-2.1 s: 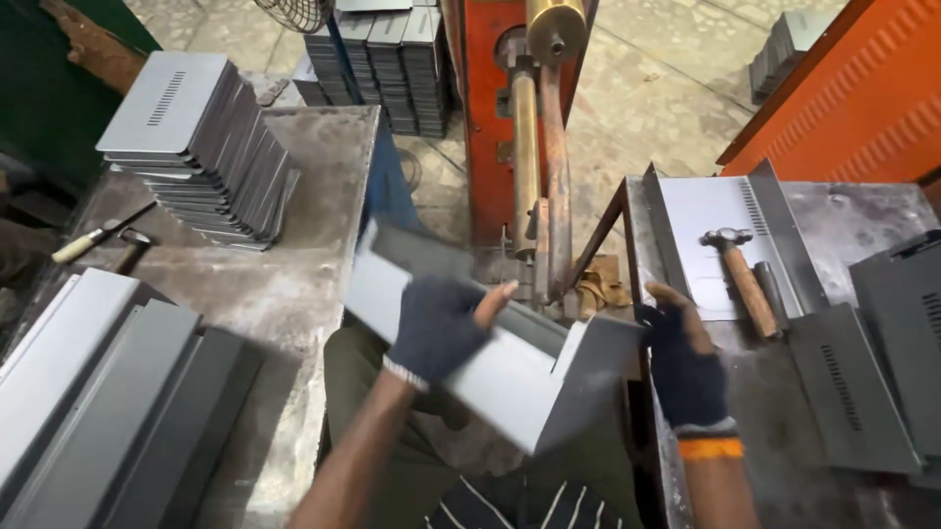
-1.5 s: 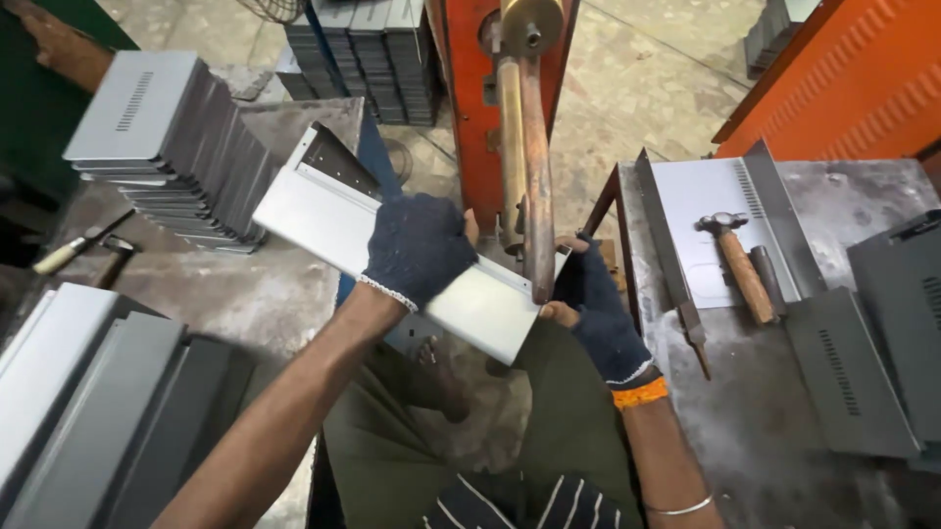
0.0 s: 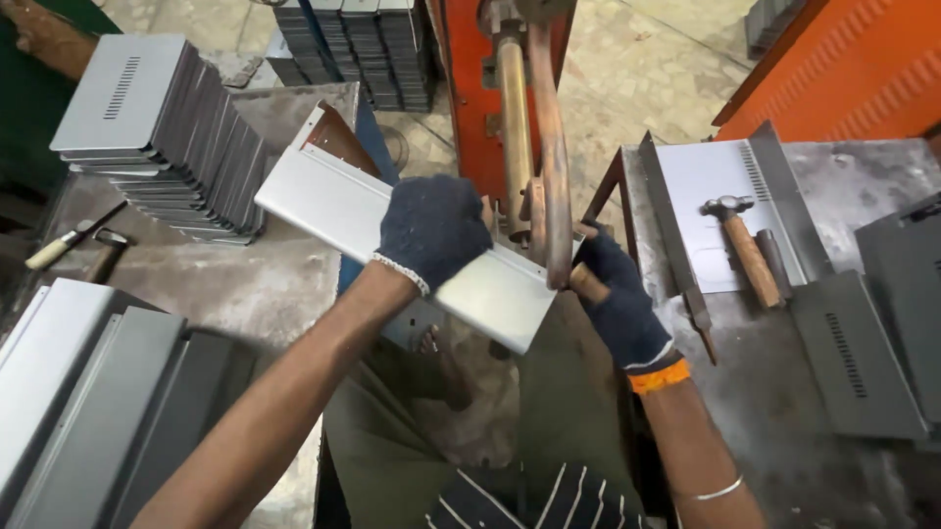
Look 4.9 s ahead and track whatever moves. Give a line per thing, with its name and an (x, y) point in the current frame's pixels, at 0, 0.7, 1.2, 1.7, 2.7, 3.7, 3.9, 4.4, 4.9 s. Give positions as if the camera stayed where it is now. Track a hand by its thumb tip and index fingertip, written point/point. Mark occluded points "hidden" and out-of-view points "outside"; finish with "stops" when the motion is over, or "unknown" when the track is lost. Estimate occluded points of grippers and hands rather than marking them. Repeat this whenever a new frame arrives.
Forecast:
grey sheet-metal enclosure with end plates: (412, 247) (488, 365) (507, 398) (512, 407) (493, 389) (444, 290) (425, 230) (436, 208) (422, 216)
ball-peen hammer with wooden handle: (744, 247) (747, 248) (694, 410) (647, 475) (664, 449) (737, 268) stops
left hand: (490, 213)/(467, 229) (493, 296)/(475, 330) (496, 297)/(479, 331) (492, 303)/(479, 328) (487, 286)/(473, 317) (495, 230)/(474, 260) (507, 199)/(483, 215) (512, 180)/(490, 191) (508, 195)/(484, 207)
right hand: (568, 282)/(577, 233) (739, 262)/(768, 242) (699, 355)/(689, 352) (653, 418)/(639, 411) (641, 400)/(629, 403) (623, 245)/(610, 227) (622, 223)/(581, 205) (644, 187)/(587, 200) (632, 216)/(588, 213)

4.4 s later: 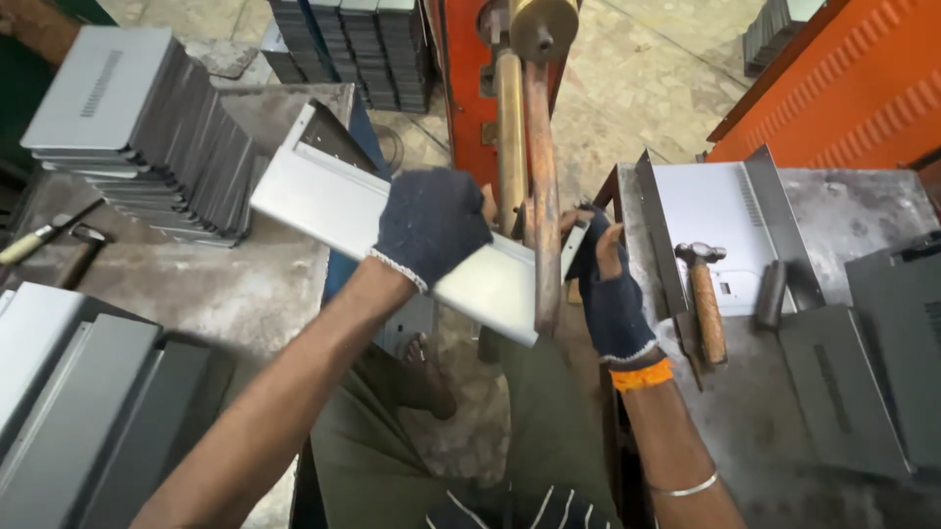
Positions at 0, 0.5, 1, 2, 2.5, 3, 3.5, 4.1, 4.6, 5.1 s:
grey sheet-metal enclosure with end plates: (404, 242) (390, 248) (458, 431) outside outside outside hidden hidden hidden hidden
long flat metal file: (672, 291) (672, 291) (672, 291) (672, 291) (676, 286) (691, 279) (540, 345) (523, 366) (528, 373) (531, 366)
left hand: (491, 208)/(469, 217) (485, 223)/(461, 233) (537, 356)/(498, 382) (624, 459)/(624, 442) (561, 407)/(549, 412) (509, 381)/(505, 391) (490, 207)/(519, 218) (505, 215)/(538, 222) stops
right hand: (619, 223)/(564, 232) (608, 249)/(566, 242) (641, 329)/(607, 337) (774, 333)/(770, 328) (671, 326)/(683, 330) (702, 311)/(701, 322) (568, 411)/(556, 423) (538, 414)/(511, 423) stops

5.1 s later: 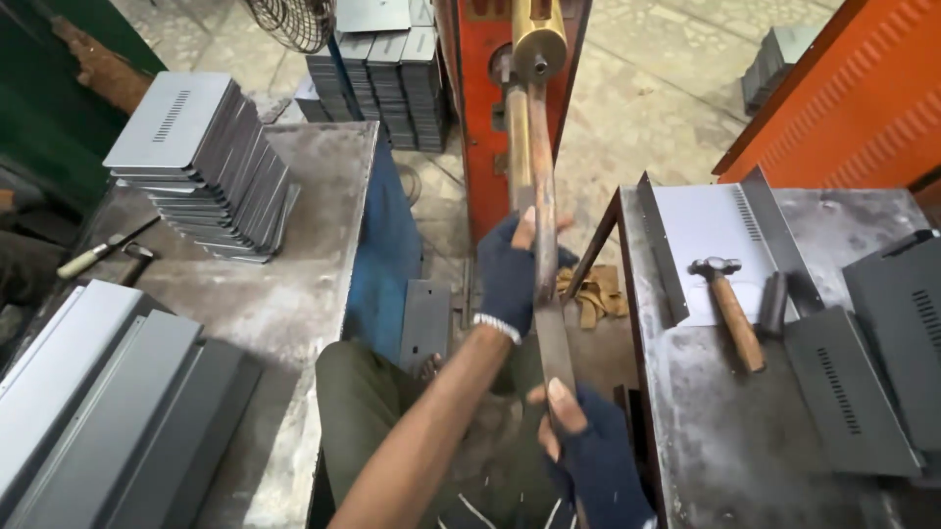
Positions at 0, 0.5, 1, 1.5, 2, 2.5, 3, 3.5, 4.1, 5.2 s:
long flat metal file: (550, 331) (545, 331) (541, 308) (552, 293) (571, 305) (537, 354) (564, 315) (592, 305) (547, 327) (553, 361)
left hand: (528, 208)/(556, 213) (521, 213)/(548, 221) (502, 190)/(526, 196) (455, 254)/(452, 250) (427, 279)/(420, 274) (473, 246)/(478, 237) (495, 194)/(501, 187) (470, 269)/(467, 275) (505, 210)/(509, 204) (518, 223)/(544, 227)
right hand: (559, 380)/(537, 395) (555, 382)/(531, 401) (563, 345)/(540, 363) (628, 344)/(613, 306) (640, 346)/(605, 309) (580, 424)/(585, 444) (596, 375)/(581, 393) (668, 356)/(636, 308) (557, 378)/(530, 370) (555, 415)/(535, 401)

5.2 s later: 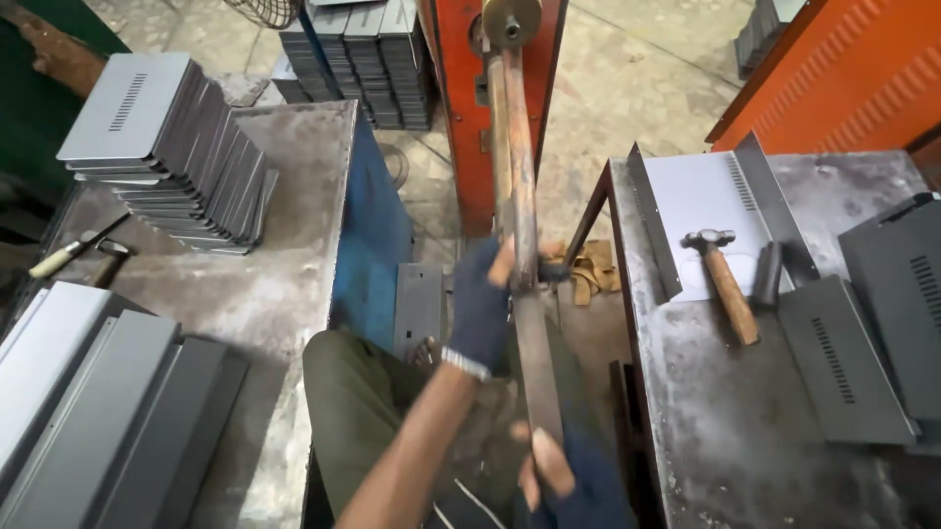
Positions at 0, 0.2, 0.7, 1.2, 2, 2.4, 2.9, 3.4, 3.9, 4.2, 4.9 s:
long flat metal file: (538, 367) (538, 322) (709, 293) (678, 265) (646, 288) hidden hidden hidden hidden hidden hidden
stack of vented grey metal plates: (169, 159) (169, 159) (169, 159) (169, 159) (169, 159) (169, 159) (169, 159) (174, 173) (171, 169) (186, 170) (222, 185)
left hand: (503, 221)/(531, 223) (506, 203)/(533, 206) (478, 301)/(486, 299) (490, 307)/(493, 304) (276, 307)/(271, 303) (182, 282)/(167, 293) (178, 263)/(173, 274) (180, 258)/(176, 267) (184, 251)/(172, 261) (191, 252)/(182, 263) (224, 263)/(209, 273)
right hand: (545, 416)/(525, 401) (555, 387)/(528, 384) (704, 326)/(700, 333) (683, 319)/(702, 293) (336, 341)/(325, 333) (289, 261)/(294, 246) (293, 204)/(297, 169) (268, 191)/(267, 167) (261, 179)/(257, 174) (274, 183)/(267, 168) (285, 183)/(292, 190)

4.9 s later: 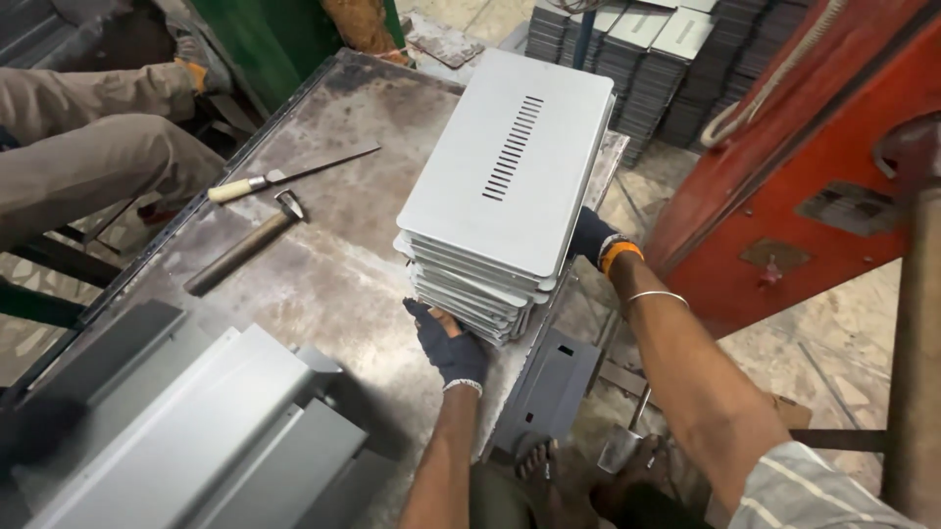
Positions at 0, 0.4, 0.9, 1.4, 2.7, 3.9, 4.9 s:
stack of vented grey metal plates: (497, 213) (497, 211) (505, 214) (499, 211) (516, 249) (551, 290) (551, 290)
grey folded metal chassis with keyholes: (184, 433) (184, 433) (184, 433) (184, 433) (184, 433) (184, 433) (228, 455)
single vented grey metal plate: hidden hidden hidden hidden (526, 184) (579, 226) (579, 226)
left hand: (438, 306)/(409, 298) (437, 303)/(410, 294) (420, 311)/(429, 305) (435, 308)/(412, 299) (367, 255)/(403, 221) (448, 464)/(412, 409) unknown
right hand: (544, 220)/(543, 227) (552, 230)/(553, 223) (551, 233)/(550, 233) (550, 228)/(569, 212) (633, 249)/(573, 219) (615, 437)/(626, 399) unknown

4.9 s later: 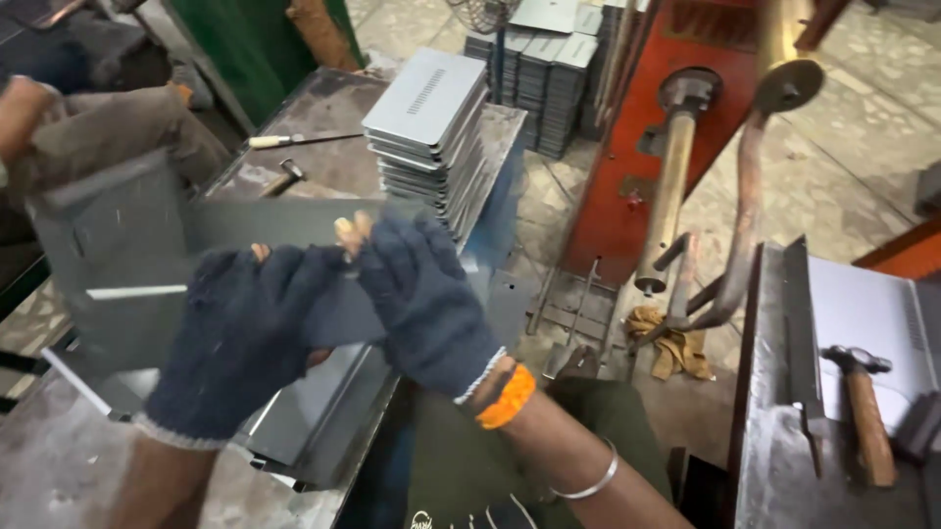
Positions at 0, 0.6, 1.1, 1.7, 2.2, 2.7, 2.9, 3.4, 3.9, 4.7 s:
grey folded metal chassis with keyholes: (243, 279) (931, 237) (834, 340) (744, 322) (760, 346) (773, 340) (776, 323) (759, 327) (752, 312) (767, 256)
single vented grey metal plate: (426, 93) (426, 93) (426, 93) (426, 93) (425, 91) (448, 72) (495, 288) (562, 362) (603, 337) (634, 277)
left hand: (326, 325)/(298, 233) (802, 376)/(802, 354) (790, 408)/(779, 393) (551, 244)/(561, 262) (443, 88)/(381, 55) (423, 103)/(402, 99) (507, 281)/(532, 285) (552, 348)/(581, 374) (595, 315)/(629, 327) (692, 378)/(628, 258)
right hand: (379, 333)/(357, 245) (854, 400)/(876, 365) (823, 408)/(804, 375) (724, 409)/(719, 392) (711, 469)/(705, 441) (748, 458)/(737, 419) (753, 412)/(744, 381) (708, 418)/(719, 396) (706, 427)/(720, 392) (771, 326)/(759, 312)

